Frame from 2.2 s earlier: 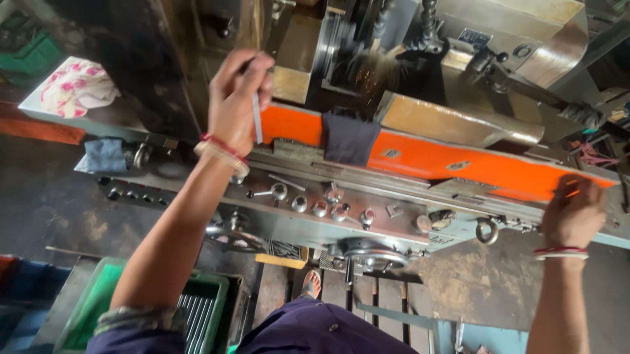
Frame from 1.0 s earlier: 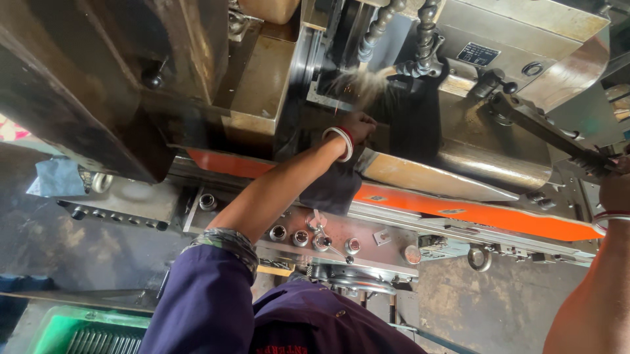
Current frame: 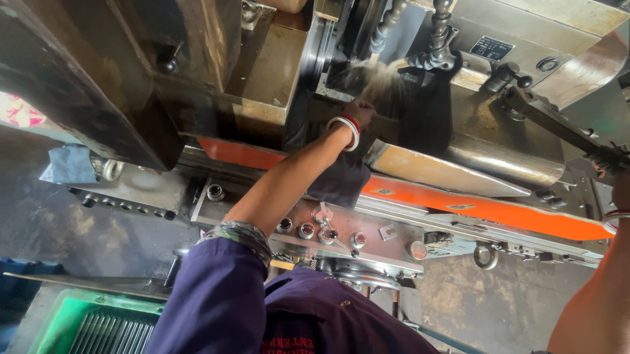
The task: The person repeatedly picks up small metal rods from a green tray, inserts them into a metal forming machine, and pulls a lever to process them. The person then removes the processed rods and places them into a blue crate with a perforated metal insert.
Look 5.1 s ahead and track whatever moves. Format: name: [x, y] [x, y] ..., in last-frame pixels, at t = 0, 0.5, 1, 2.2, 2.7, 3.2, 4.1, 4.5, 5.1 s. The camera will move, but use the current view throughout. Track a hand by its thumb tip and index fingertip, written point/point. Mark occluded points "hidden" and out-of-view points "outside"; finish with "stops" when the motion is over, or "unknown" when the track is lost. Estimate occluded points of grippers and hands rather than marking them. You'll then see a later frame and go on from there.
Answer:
small steel rod: hidden [384, 71] [390, 71] [384, 74] [359, 83] [374, 76] [375, 79] [370, 81] [321, 74]
small steel rod: hidden hidden [387, 96] hidden hidden [375, 54] [380, 54] [384, 64] [384, 64]
small metal clamp collar: hidden [351, 63] [351, 63] [355, 52] [347, 71] [341, 75] [342, 74] [339, 74] [271, 79]
left hand: [381, 108]/[379, 106] [388, 69]/[389, 78] [376, 49]/[382, 62] [358, 48]/[361, 54] [357, 62]/[367, 70] [356, 57]/[358, 56] [353, 56]/[354, 54] [351, 60]/[353, 56] [333, 84]/[319, 73]
right hand: [612, 158]/[616, 162] [612, 160]/[607, 165] outside [608, 186]/[607, 196] unknown

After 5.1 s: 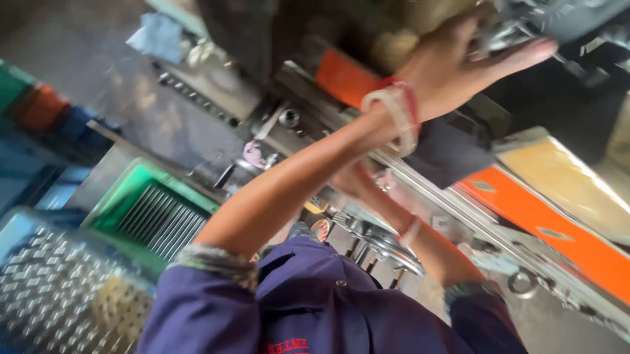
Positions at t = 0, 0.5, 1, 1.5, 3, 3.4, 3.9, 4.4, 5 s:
small steel rod: [512, 41] [178, 151] [120, 192] [126, 242] hidden hidden hidden hidden hidden
small steel rod: hidden hidden hidden hidden [96, 290] [140, 267] [124, 270] [139, 281] [135, 277]
small metal clamp collar: [497, 35] [181, 151] [125, 191] [107, 215] [70, 294] [123, 257] [124, 270] [146, 278] [139, 277]
left hand: [524, 60]/[500, 37] [192, 131]/[195, 148] [122, 170]/[134, 184] [117, 198]/[129, 214] [79, 289]/[94, 289] [111, 244]/[123, 246] [138, 261]/[136, 256] [151, 269]/[164, 277] [149, 263]/[158, 275]
right hand: [319, 165]/[324, 144] [236, 165]/[240, 169] [166, 180]/[170, 198] [129, 217]/[144, 221] [112, 299]/[103, 284] [151, 283]/[163, 275] [176, 290]/[189, 286] [170, 308]/[166, 301] [182, 308]/[210, 320]

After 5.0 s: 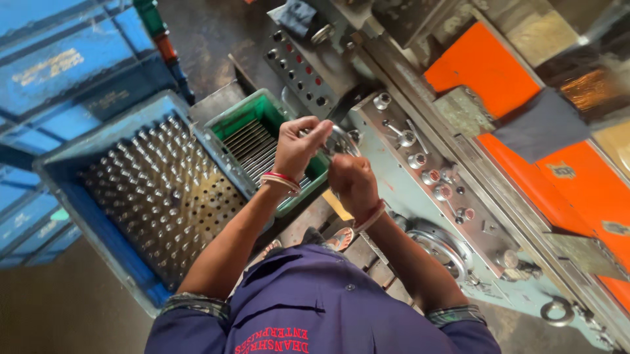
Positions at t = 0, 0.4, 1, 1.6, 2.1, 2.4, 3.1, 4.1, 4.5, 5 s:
small steel rod: [304, 133] [248, 185] [386, 85] [595, 75] hidden hidden hidden hidden [586, 113] [578, 112]
small metal clamp collar: [307, 134] [242, 162] hidden hidden hidden hidden hidden hidden hidden hidden
left hand: [322, 123]/[320, 138] [241, 147]/[243, 147] [414, 42]/[412, 46] outside [584, 87]/[583, 89] [584, 99]/[583, 102] [584, 98]/[584, 103] [619, 77]/[608, 91] [620, 59]/[615, 75] [616, 51]/[610, 67]
right hand: [339, 163]/[349, 187] [398, 234]/[396, 247] [519, 299]/[524, 296] outside outside outside outside outside outside outside

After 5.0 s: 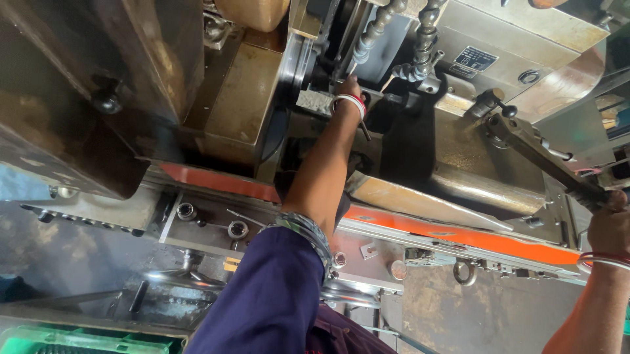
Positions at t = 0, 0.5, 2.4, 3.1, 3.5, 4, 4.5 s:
small steel rod: [370, 91] [364, 88] [351, 96] [353, 94] [362, 111] [204, 138] [44, 305]
small steel rod: [363, 128] [362, 131] [356, 88] [359, 90] [358, 91] [358, 91] hidden
left hand: [354, 61]/[360, 76] [363, 68]/[363, 86] [336, 73]/[337, 70] [332, 73]/[336, 74] [352, 80]/[353, 74] [227, 158]/[208, 125] [49, 280]/[66, 289]
right hand: [617, 200]/[609, 215] [618, 198]/[612, 216] [597, 210]/[590, 211] [602, 215]/[610, 226] [602, 220]/[611, 218] [206, 243]/[198, 222] [112, 288]/[119, 292]

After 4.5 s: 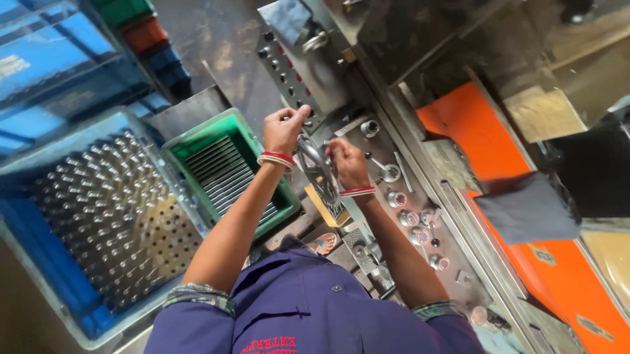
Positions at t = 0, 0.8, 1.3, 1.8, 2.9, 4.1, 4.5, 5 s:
small steel rod: [287, 118] [205, 146] hidden hidden hidden hidden hidden hidden
small steel rod: hidden hidden hidden [213, 177] [246, 175] [262, 181] [230, 191] [243, 217]
left hand: [306, 106]/[304, 120] [219, 128]/[224, 148] [125, 210]/[118, 219] [121, 198]/[119, 207] [262, 166]/[256, 165] [283, 167]/[280, 184] [226, 158]/[231, 172] [249, 181]/[251, 181]
right hand: [330, 143]/[326, 149] [233, 165]/[234, 166] [199, 160]/[190, 158] [204, 182]/[201, 174] [282, 218]/[297, 213] [298, 206]/[313, 232] [369, 232]/[365, 256] [373, 299]/[360, 308]

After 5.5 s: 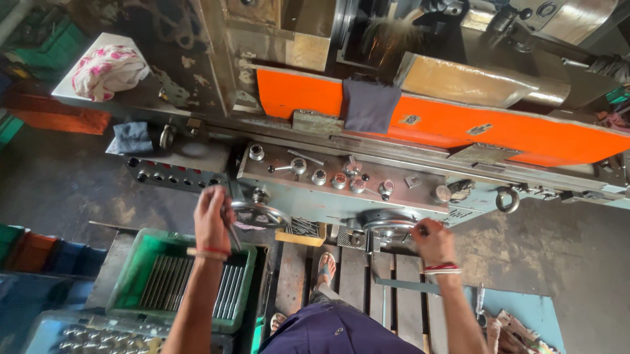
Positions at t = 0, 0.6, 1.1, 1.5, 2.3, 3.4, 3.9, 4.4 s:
long dark machine lever: [571, 54] [573, 42] [568, 52] stops
small steel rod: [231, 231] [326, 112] [385, 36] hidden hidden [402, 57] stops
left hand: [221, 190]/[224, 190] outside [400, 25]/[398, 27] [400, 46]/[400, 49] [393, 50]/[393, 52] [392, 2]/[397, 12] [386, 6]/[393, 14] [391, 7]/[394, 21]
right hand: [412, 225]/[419, 225] outside [629, 61]/[617, 72] outside/[629, 70] outside outside outside outside

